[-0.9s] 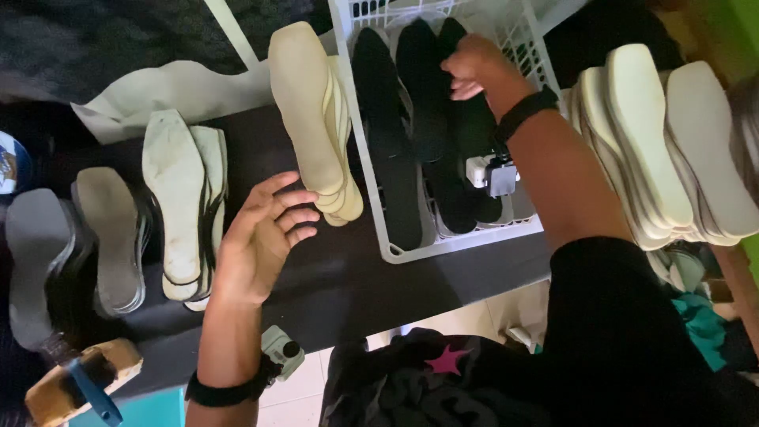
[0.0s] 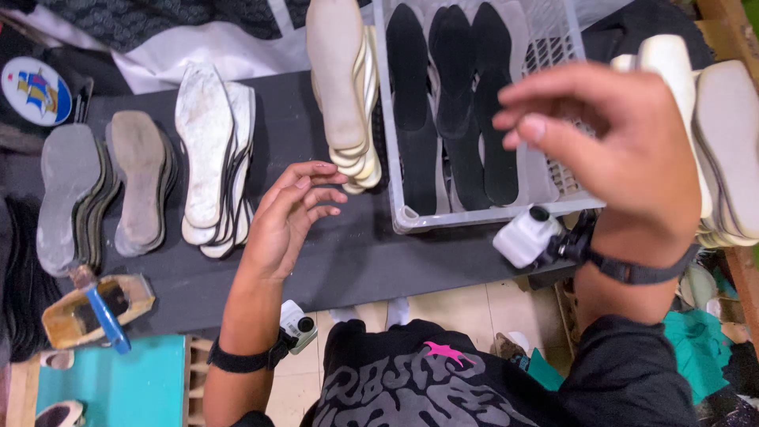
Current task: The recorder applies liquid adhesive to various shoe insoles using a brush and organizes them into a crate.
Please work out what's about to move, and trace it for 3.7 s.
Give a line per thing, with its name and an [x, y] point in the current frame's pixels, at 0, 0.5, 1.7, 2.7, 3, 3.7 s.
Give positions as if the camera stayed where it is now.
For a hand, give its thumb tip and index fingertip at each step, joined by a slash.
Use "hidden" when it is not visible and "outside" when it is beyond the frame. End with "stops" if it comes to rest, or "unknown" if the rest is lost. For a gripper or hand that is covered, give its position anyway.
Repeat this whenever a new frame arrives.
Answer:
left hand: [306, 182]/[329, 170] [243, 289]/[259, 268] [42, 421]/[65, 393] [52, 424]/[74, 400] [52, 426]/[73, 401] [133, 391]/[147, 368]
right hand: [527, 126]/[512, 97] [438, 256]/[429, 235] [312, 324]/[314, 307] [308, 333]/[312, 317] [317, 332]/[320, 317] [367, 313]/[368, 296]

